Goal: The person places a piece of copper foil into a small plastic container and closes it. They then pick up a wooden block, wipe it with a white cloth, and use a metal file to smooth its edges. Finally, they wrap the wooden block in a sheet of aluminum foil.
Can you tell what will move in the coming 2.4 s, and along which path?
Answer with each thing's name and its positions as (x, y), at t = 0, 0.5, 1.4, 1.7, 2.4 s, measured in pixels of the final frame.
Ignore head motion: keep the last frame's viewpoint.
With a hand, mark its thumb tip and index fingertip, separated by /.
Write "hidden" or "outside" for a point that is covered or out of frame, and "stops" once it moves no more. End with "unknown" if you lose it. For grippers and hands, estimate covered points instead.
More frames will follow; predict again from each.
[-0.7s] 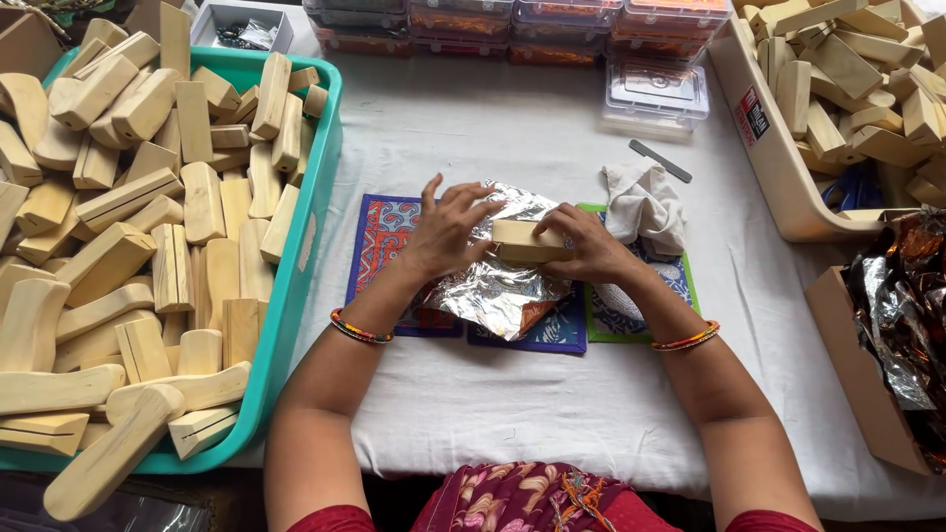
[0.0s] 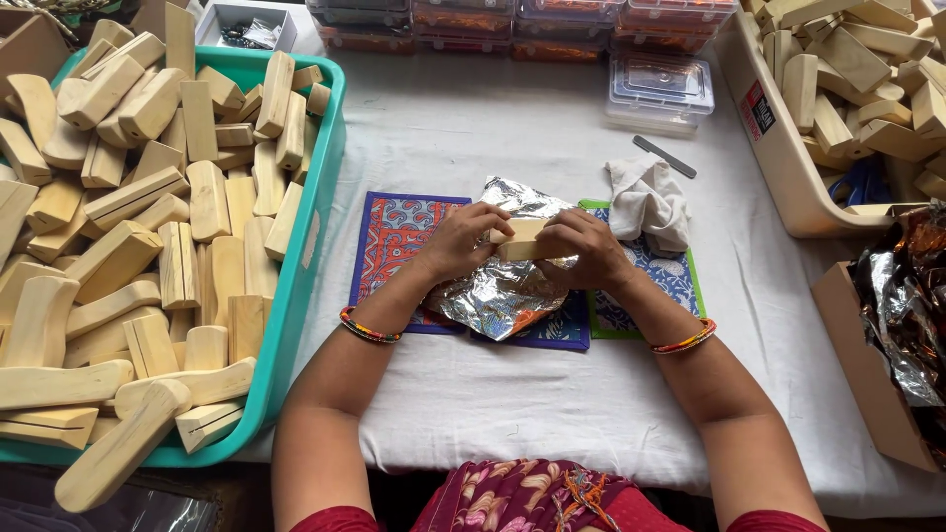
light wooden block: (532, 238) (514, 242) (512, 265) stops
aluminum foil sheet: (506, 262) (504, 245) stops
left hand: (499, 248)/(512, 231) (493, 266)/(522, 202) (502, 220)/(495, 212) (521, 283)/(526, 226) (507, 282)/(512, 249)
right hand: (539, 264)/(541, 239) (528, 249)/(527, 222) (515, 287)/(519, 258) (516, 285)/(520, 245) (539, 304)/(526, 230)

